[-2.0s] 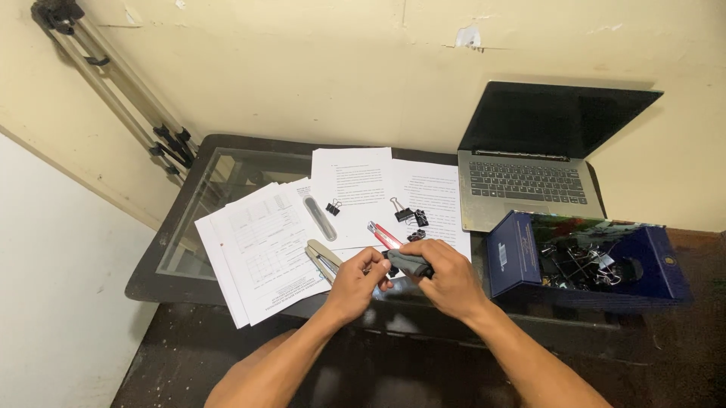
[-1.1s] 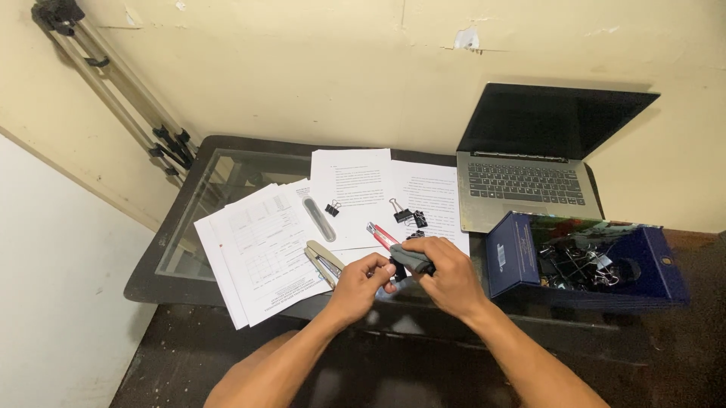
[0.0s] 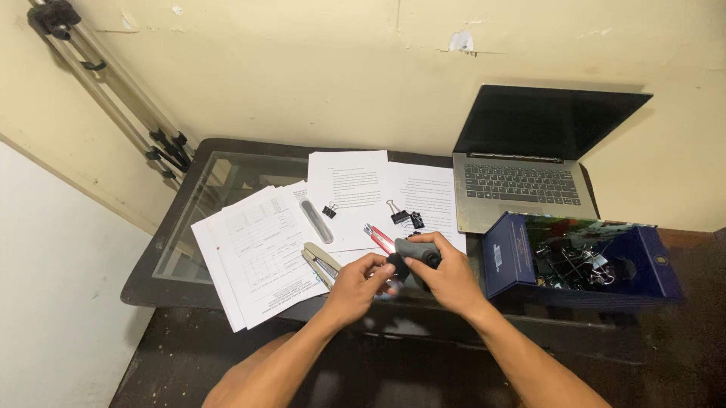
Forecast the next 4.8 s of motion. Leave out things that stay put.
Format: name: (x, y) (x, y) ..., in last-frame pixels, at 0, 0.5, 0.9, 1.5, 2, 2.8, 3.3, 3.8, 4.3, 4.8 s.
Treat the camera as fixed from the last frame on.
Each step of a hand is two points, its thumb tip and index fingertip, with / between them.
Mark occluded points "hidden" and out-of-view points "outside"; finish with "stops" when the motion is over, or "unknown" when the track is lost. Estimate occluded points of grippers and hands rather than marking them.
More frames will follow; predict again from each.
black binder clip: (398, 266) (384, 254) (379, 259) (382, 262) (381, 261) stops
left hand: (392, 268)/(394, 269) (383, 262)/(380, 257) stops
right hand: (407, 261)/(408, 238) (403, 271)/(401, 248) (402, 269)/(401, 246) (405, 267)/(406, 243) (404, 266)/(405, 244) (402, 267)/(403, 244) (405, 266)/(405, 243) (413, 260)/(410, 239) (399, 264)/(397, 248) (398, 265)/(396, 248)

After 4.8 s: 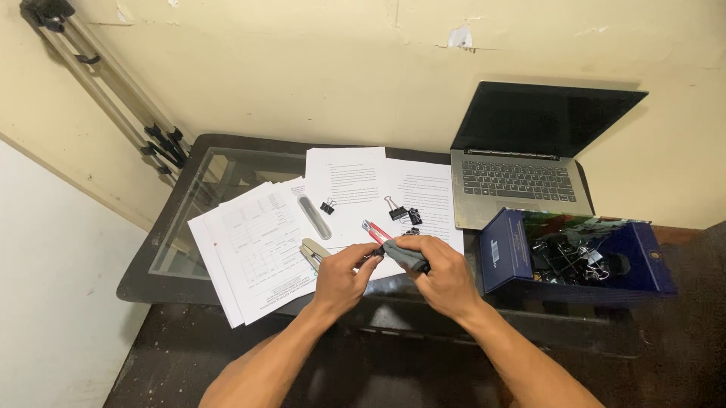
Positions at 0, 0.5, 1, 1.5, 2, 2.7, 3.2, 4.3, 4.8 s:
gray cloth: (406, 255) (408, 254) (407, 257) (411, 252) (410, 253) (422, 244) (415, 252) stops
black binder clip: (378, 252) (382, 256) (378, 249) (382, 249) (380, 248) (398, 255) (389, 259) (384, 260) (383, 258)
right hand: (398, 261)/(396, 244) (400, 260)/(397, 246) (400, 264)/(397, 247) (407, 259)/(402, 242) (402, 257)/(399, 240) (419, 259)/(415, 237) (409, 262)/(406, 242) (408, 264)/(403, 243) (404, 265)/(401, 245)

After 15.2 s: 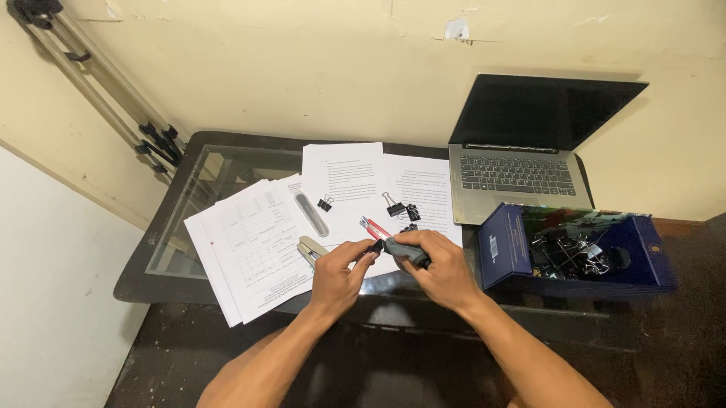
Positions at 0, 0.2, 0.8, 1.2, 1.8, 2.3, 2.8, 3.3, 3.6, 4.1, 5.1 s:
gray cloth: (407, 250) (406, 253) (404, 254) (405, 250) (403, 250) (402, 262) (392, 250) (383, 249) (382, 249) (380, 247) (379, 243)
black binder clip: (377, 246) (378, 250) (378, 253) (376, 245) (377, 245) (368, 239) (379, 259) (364, 237) (362, 237) (369, 248) (369, 249)
left hand: (372, 254)/(376, 245) (376, 256)/(378, 246) (378, 257)/(380, 247) (373, 253)/(376, 244) (374, 253)/(375, 242) (362, 244)/(359, 235) (371, 251)/(371, 250) (360, 240)/(360, 239) (358, 241)/(359, 240) (367, 248)/(367, 246) (368, 249)/(366, 246)
right hand: (402, 257)/(395, 240) (400, 260)/(393, 242) (399, 259)/(393, 242) (399, 255)/(394, 240) (397, 255)/(392, 241) (404, 272)/(393, 253) (387, 260)/(381, 237) (393, 264)/(376, 239) (392, 264)/(379, 243) (394, 266)/(376, 240) (394, 263)/(372, 239)

